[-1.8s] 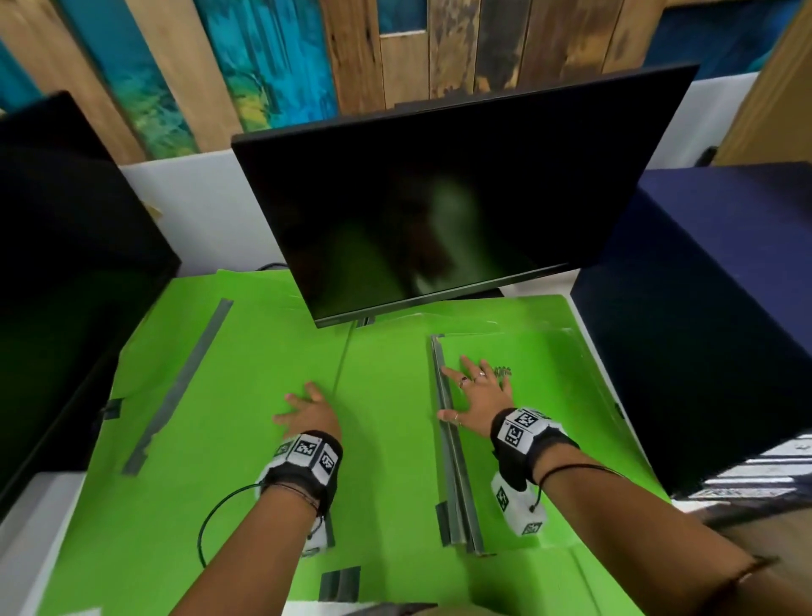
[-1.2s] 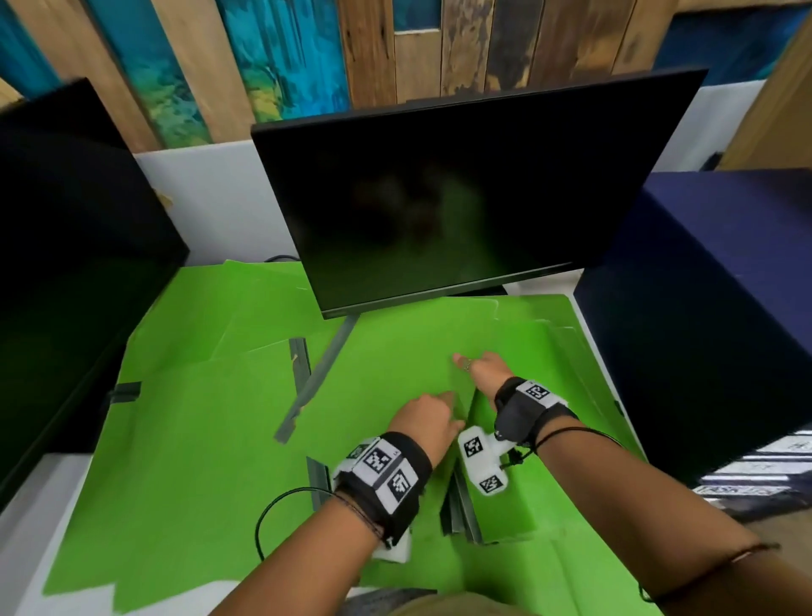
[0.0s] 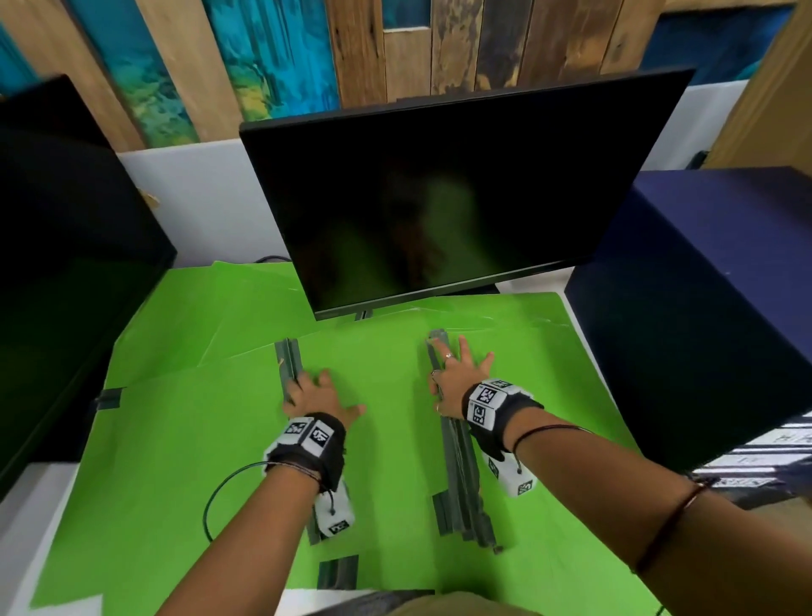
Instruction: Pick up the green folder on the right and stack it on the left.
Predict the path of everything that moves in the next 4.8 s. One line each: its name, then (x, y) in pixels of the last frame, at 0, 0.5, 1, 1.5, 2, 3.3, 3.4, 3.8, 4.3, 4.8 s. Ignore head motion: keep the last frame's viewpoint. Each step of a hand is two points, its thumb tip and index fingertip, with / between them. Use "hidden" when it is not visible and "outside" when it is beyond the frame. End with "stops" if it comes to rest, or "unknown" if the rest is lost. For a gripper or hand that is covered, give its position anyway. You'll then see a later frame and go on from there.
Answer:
green folder with grey spine: (299, 432) (303, 429) (340, 461) (409, 424) (420, 377) (545, 412) stops
green folder with grey spine: hidden hidden hidden hidden hidden (333, 381) (337, 388) (339, 425) (337, 425) (348, 438)
left hand: (362, 407)/(326, 370) (341, 384)/(300, 335) (357, 335)/(344, 310) (443, 286)/(439, 265) (380, 203)/(348, 138) (402, 365)/(376, 325) (391, 378)/(358, 334) (374, 421)/(330, 394) (371, 373)/(345, 326) (369, 333)/(361, 311)
right hand: (440, 409)/(436, 395) (445, 401)/(439, 372) (446, 393)/(442, 372) (434, 321)/(441, 324) (470, 287)/(465, 302) (437, 382)/(451, 335) (441, 396)/(443, 350) (447, 391)/(442, 347) (448, 403)/(436, 359) (443, 376)/(437, 355)

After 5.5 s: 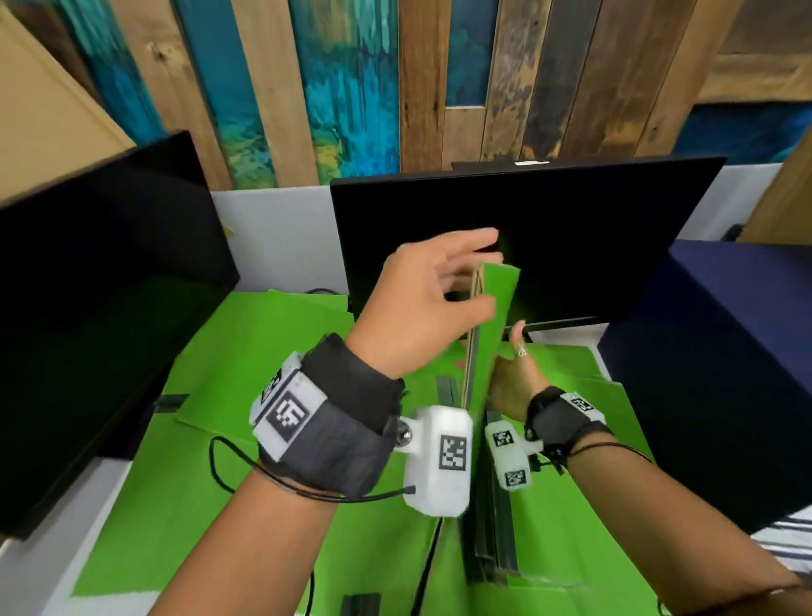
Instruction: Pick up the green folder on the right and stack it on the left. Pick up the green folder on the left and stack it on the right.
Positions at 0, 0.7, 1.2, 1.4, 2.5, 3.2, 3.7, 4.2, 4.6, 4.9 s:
green folder with grey spine: (480, 387) (539, 422) (565, 467) (561, 468) (580, 419) (580, 419) (580, 419) (580, 419) hidden hidden
green folder with grey spine: hidden hidden (428, 478) (428, 478) (449, 478) (462, 453) (478, 384) (512, 373) (566, 452) (560, 467)
left hand: (491, 306)/(490, 233) (471, 346)/(464, 327) (490, 418)/(471, 407) (495, 429)/(456, 416) (467, 413)/(435, 381) (474, 353)/(447, 361) (489, 252)/(507, 246) (472, 287)/(453, 228) (493, 435)/(475, 377) (492, 445)/(477, 401)
right hand: (518, 321)/(462, 351) (581, 336)/(587, 364) (556, 438)/(591, 414) (557, 444)/(574, 411) (470, 465)/(473, 449) (472, 452)/(471, 431) (474, 349)/(457, 371) (559, 336)/(569, 353) (602, 404)/(628, 424) (575, 433)/(634, 428)

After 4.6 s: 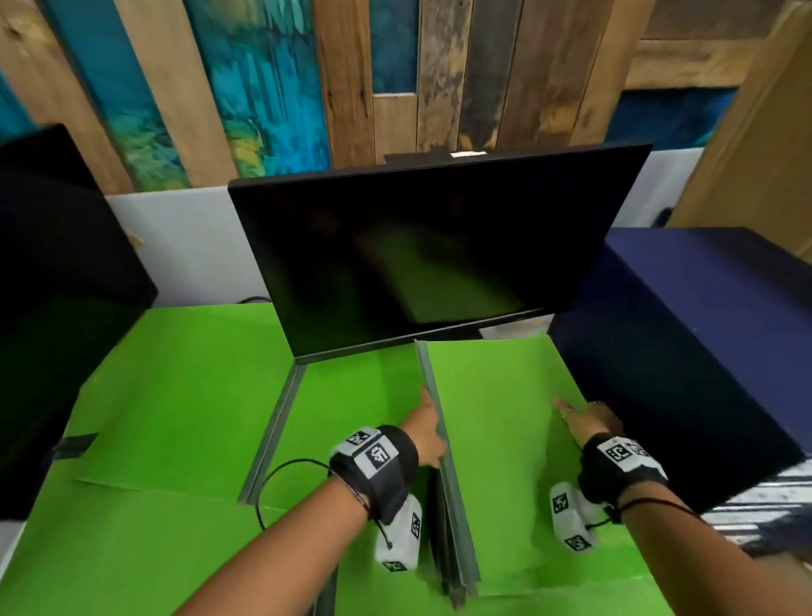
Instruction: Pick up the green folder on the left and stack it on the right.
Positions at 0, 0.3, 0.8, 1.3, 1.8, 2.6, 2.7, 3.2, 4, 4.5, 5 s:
green folder with grey spine: (273, 429) (273, 429) (273, 429) (267, 447) (237, 494) (204, 506) (207, 496) (268, 405) (493, 479) (516, 485) (527, 464)
left hand: (442, 444)/(421, 383) (442, 453)/(426, 407) (394, 437)/(378, 408) (335, 479)/(268, 439) (297, 471)/(222, 436) (283, 468)/(194, 417) (287, 462)/(191, 399) (301, 398)/(281, 397) (440, 446)/(400, 395) (459, 456)/(433, 411) (375, 441)/(344, 406)
right hand: (550, 398)/(575, 415) (526, 430)/(581, 418) (422, 439)/(432, 395) (438, 455)/(419, 418) (382, 430)/(414, 455) (402, 352)/(407, 385) (419, 341)/(405, 365) (385, 339)/(394, 321) (537, 402)/(560, 396) (507, 439)/(548, 403) (423, 471)/(420, 448)

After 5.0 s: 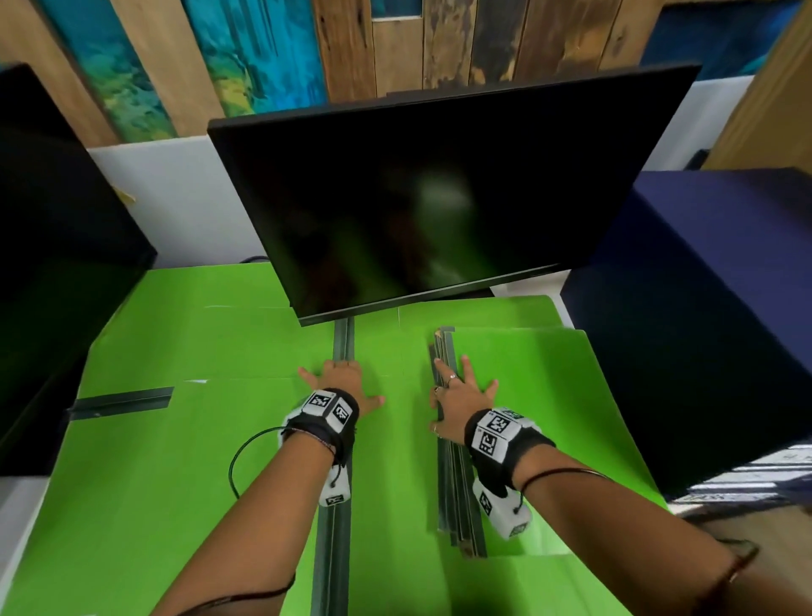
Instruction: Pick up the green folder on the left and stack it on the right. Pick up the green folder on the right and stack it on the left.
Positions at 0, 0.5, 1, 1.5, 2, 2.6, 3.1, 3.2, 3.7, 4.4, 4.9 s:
green folder with grey spine: (334, 495) (343, 498) (302, 479) (342, 392) (464, 369) (528, 444) (530, 421) stops
green folder with grey spine: (344, 343) (344, 343) (344, 343) (344, 343) (344, 343) (344, 343) (344, 343) (339, 400) (341, 401) (342, 403) (335, 426)
left hand: (384, 400)/(351, 366) (378, 376)/(359, 387) (339, 338)/(327, 347) (317, 218)/(285, 251) (407, 323)/(347, 230) (461, 400)/(433, 339) (364, 421)/(334, 370) (347, 429)/(301, 376) (303, 421)/(261, 382) (347, 400)/(338, 412) (351, 424)/(345, 430)
right hand: (432, 430)/(429, 407) (433, 432)/(434, 420) (433, 416)/(429, 396) (382, 287)/(372, 291) (512, 300)/(531, 304) (553, 396)/(589, 375) (410, 409)/(415, 371) (410, 425)/(411, 388) (418, 429)/(409, 389) (440, 416)/(410, 380) (414, 399)/(415, 376)

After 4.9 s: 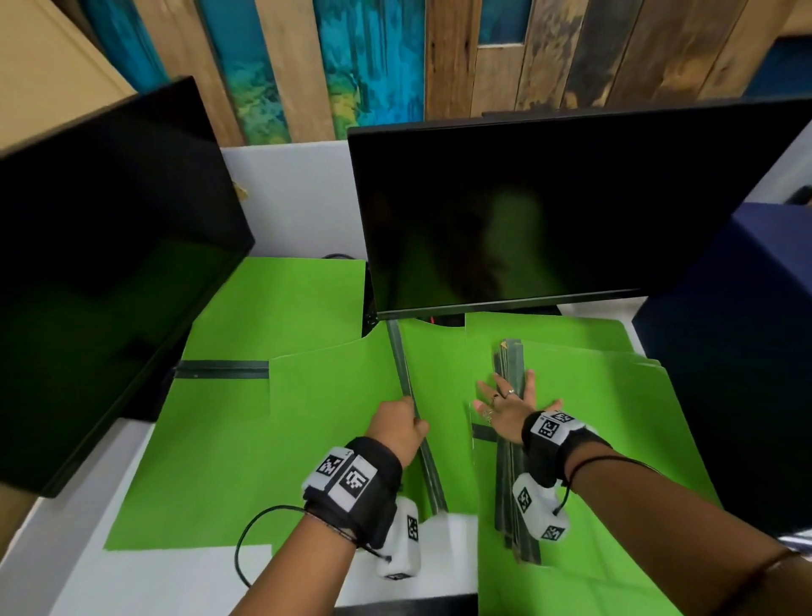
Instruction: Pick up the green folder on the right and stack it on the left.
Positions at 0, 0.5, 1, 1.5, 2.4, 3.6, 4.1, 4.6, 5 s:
green folder with grey spine: (414, 413) (430, 410) (518, 332) (583, 446) (593, 444) (487, 440) (495, 487) stops
green folder with grey spine: (552, 587) (552, 587) (552, 587) (552, 587) (549, 596) (318, 417) (184, 360) (254, 266) (343, 318)
left hand: (423, 416)/(416, 421) (438, 398)/(424, 417) (482, 302)/(471, 303) (514, 426)/(503, 393) (475, 433)/(465, 439) (251, 396)/(256, 368) (259, 268)/(298, 227) (347, 244)/(263, 169) (327, 278)/(315, 173)
right hand: (478, 404)/(479, 383) (481, 397)/(480, 389) (545, 330)/(539, 336) (632, 403)/(671, 407) (510, 389)/(520, 369) (372, 439)/(383, 434) (310, 368)/(337, 298) (353, 321)/(332, 302) (376, 308)/(350, 303)

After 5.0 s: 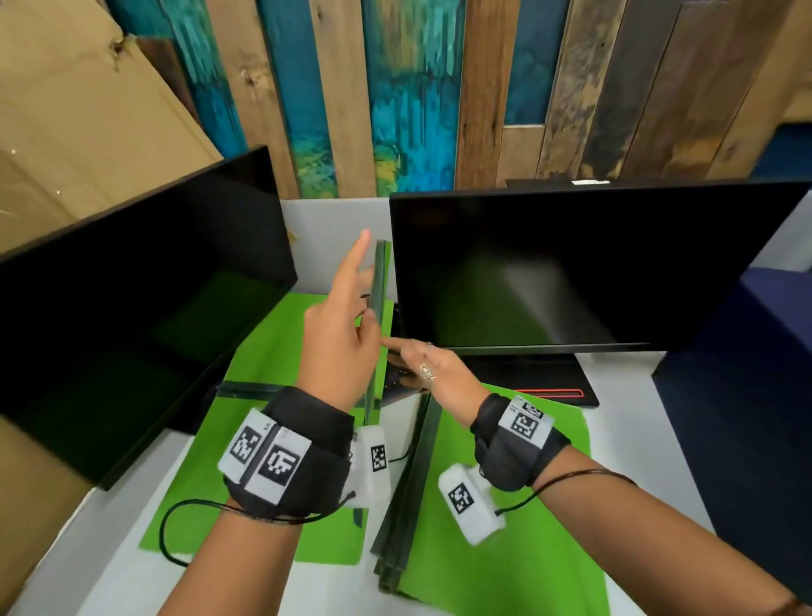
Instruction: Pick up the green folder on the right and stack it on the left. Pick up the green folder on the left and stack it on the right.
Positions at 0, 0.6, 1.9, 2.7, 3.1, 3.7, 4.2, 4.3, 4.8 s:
green folder with grey spine: (377, 343) (322, 386) (500, 501) (473, 497) stops
green folder with grey spine: (266, 391) (266, 391) (266, 391) (266, 391) (320, 354) (330, 381) (294, 343) (304, 332) (439, 432)
left hand: (365, 311)/(364, 229) (282, 383)/(275, 315) (443, 474)/(412, 428) (356, 420)/(382, 393) (373, 397)/(368, 391) (309, 327)/(319, 323) (257, 216)/(258, 211) (237, 213)/(241, 206) (329, 285)/(333, 289)
right hand: (402, 341)/(380, 335) (384, 345)/(382, 335) (540, 465)/(572, 473) (474, 456)/(517, 422) (472, 457)/(515, 424) (472, 457)/(516, 424) (475, 448)/(509, 423) (473, 454)/(509, 422) (516, 457)/(521, 429)

